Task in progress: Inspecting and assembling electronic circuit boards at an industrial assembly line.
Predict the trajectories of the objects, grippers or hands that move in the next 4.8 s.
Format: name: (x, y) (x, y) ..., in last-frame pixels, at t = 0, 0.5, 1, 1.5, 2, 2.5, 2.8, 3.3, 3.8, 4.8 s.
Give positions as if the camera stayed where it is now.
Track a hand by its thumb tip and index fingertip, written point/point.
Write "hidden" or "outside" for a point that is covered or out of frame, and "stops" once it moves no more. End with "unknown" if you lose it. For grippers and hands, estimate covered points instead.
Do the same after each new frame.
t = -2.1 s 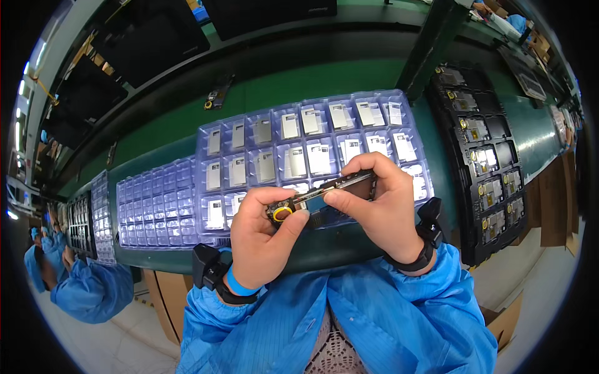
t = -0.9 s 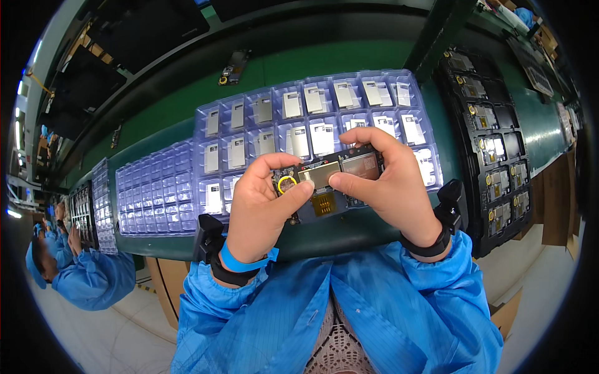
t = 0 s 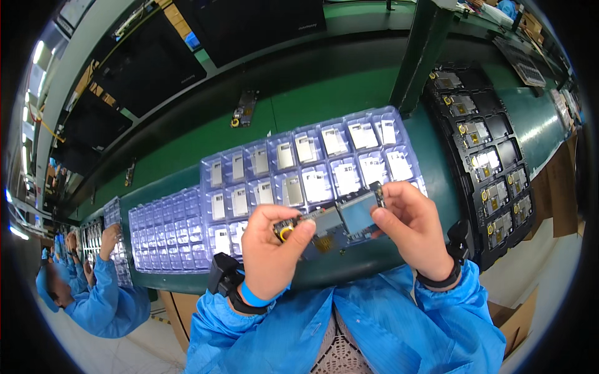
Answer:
circuit board with yellow ring: (331, 221) (533, 128) (507, 157) stops
circuit board with yellow ring: (244, 108) (244, 108) (247, 110) (253, 104) (171, 82) (265, 212) (295, 213) (312, 220) (316, 228) (320, 226)
small metal shield cover: hidden hidden hidden hidden hidden (396, 163) (393, 167) (331, 214) (318, 221) (321, 219)
left hand: (308, 229)/(291, 209) (145, 123)/(147, 116) (234, 115)/(222, 115) (248, 111)/(238, 112) (149, 101)/(158, 97) (240, 248)/(222, 210) (260, 227)/(261, 206) (287, 230)/(289, 208) (300, 233)/(301, 208) (306, 231)/(306, 207)
right hand: (375, 215)/(374, 195) (554, 134)/(551, 128) (524, 148)/(520, 145) (511, 156)/(519, 149) (509, 131)/(508, 114) (393, 172)/(409, 166) (391, 176)/(404, 166) (349, 208)/(342, 200) (333, 216)/(333, 212) (333, 213)/(337, 211)

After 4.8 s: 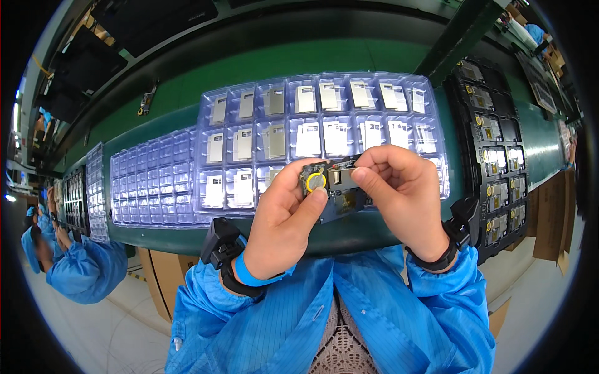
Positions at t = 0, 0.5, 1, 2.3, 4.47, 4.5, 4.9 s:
circuit board with yellow ring: (337, 186) (336, 180) (348, 179) (350, 181) (503, 134) stops
circuit board with yellow ring: (147, 101) (147, 101) (147, 101) (147, 101) (145, 94) (140, 94) (134, 95)
small metal shield cover: (343, 178) (340, 185) (347, 183) (349, 179) (502, 131) (501, 130) hidden
left hand: (324, 190)/(325, 162) (328, 189)/(316, 176) (321, 188)/(309, 175) (333, 183)/(321, 165) (138, 96)/(137, 96) (133, 95)/(133, 96) (109, 136)/(114, 119)
right hand: (358, 173)/(361, 171) (359, 183)/(364, 173) (384, 167)/(400, 140) (363, 179)/(375, 157) (508, 134)/(513, 135) (507, 134)/(513, 134) (503, 104)/(501, 100)

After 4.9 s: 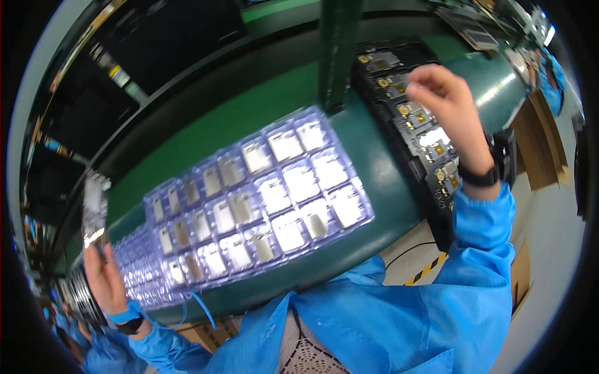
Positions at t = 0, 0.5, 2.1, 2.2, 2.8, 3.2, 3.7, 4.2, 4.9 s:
circuit board with yellow ring: (95, 209) (214, 227) (237, 264) (236, 263) (240, 257) (241, 259) (248, 265) (258, 263) (261, 258)
small metal shield cover: hidden (313, 219) (255, 251) (256, 251) (256, 257) (257, 257) (258, 259) (262, 260) (263, 258)
left hand: (89, 251)/(88, 235) (204, 256)/(182, 232) (256, 270)/(239, 237) (256, 270)/(239, 237) (251, 266)/(239, 249) unknown
right hand: (410, 91)/(409, 85) (317, 231)/(321, 209) (265, 245)/(267, 224) (266, 245)/(268, 224) (267, 254)/(266, 246) (275, 253)/(274, 242) (272, 253)/(277, 224) (275, 256)/(282, 231) (275, 254)/(286, 231)

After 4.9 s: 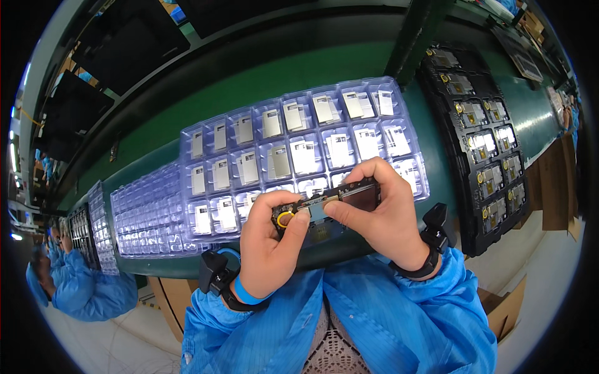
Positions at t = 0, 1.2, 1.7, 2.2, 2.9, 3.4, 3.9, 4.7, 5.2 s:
circuit board with yellow ring: (326, 206) (328, 203) (319, 202) (492, 104) (480, 90) (477, 90) (476, 88) (480, 86) (485, 85)
small metal shield cover: (318, 210) (319, 195) (322, 191) (492, 95) (479, 86) (477, 85) (475, 83) hidden hidden
left hand: (303, 218)/(295, 199) (293, 191)/(299, 180) (291, 197)/(288, 183) (237, 188)/(233, 165) (166, 183)/(162, 173) (163, 181)/(159, 172) (157, 193)/(154, 184) (129, 190)/(124, 179) (129, 150)/(127, 153)
right hand: (332, 208)/(350, 185) (361, 180)/(350, 165) (365, 193)/(361, 167) (517, 103)/(515, 99) (496, 87)/(495, 85) (488, 85)/(492, 85) (494, 87)/(493, 83) (482, 86)/(491, 84) (510, 62)/(506, 57)

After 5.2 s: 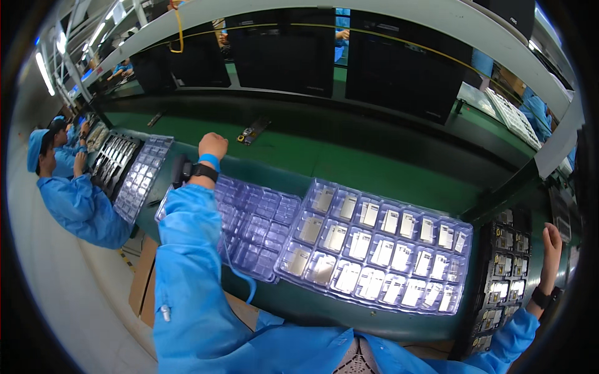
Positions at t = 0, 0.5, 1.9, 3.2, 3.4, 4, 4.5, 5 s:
circuit board with yellow ring: (253, 131) (258, 128) (264, 234) (378, 258) (380, 265) (388, 276) (389, 280) (386, 281)
small metal shield cover: hidden hidden (440, 291) (423, 260) (453, 261) (404, 274) (392, 277) (391, 277)
left hand: (226, 139)/(221, 139) (253, 139)/(245, 133) (250, 246)/(251, 236) (350, 267)/(348, 235) (355, 276)/(355, 246) (376, 285)/(377, 259) (380, 291)/(382, 263) (380, 292)/(382, 264)
right hand: (546, 232)/(546, 226) (509, 272)/(512, 262) (443, 298)/(447, 291) (419, 267)/(428, 256) (453, 263)/(455, 258) (413, 280)/(411, 268) (404, 278)/(406, 272) (403, 278)/(405, 272)

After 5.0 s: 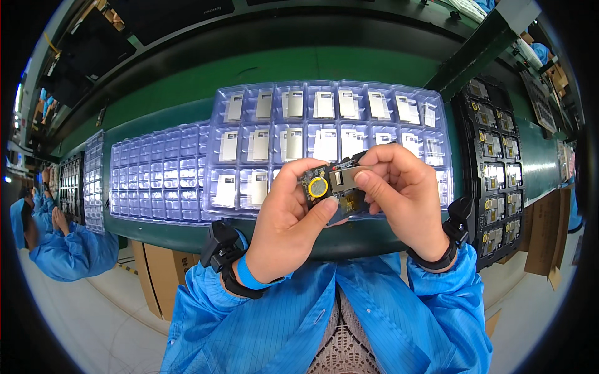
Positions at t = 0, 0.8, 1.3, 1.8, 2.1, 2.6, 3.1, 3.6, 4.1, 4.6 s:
circuit board with yellow ring: (339, 186) (347, 173) (348, 177) (343, 180) (347, 185) (347, 189) (344, 188) (348, 190) (351, 190) (349, 185)
small metal shield cover: (345, 179) (344, 184) (349, 181) (352, 185) (360, 178) (355, 183) (352, 184) (353, 187) (356, 187) (352, 190)
left hand: (336, 202)/(327, 164) (330, 192)/(317, 174) (329, 192)/(318, 171) (332, 193)/(319, 169) (332, 199)/(326, 159) (333, 199)/(336, 162) (336, 197)/(336, 166) (335, 201)/(334, 167) (336, 207)/(337, 170) (337, 197)/(330, 173)
right hand: (362, 176)/(363, 167) (358, 184)/(366, 173) (362, 187)/(373, 168) (367, 191)/(371, 176) (374, 176)/(375, 171) (370, 176)/(370, 174) (368, 177)/(370, 173) (373, 181)/(371, 174) (373, 177)/(374, 175) (369, 184)/(379, 181)

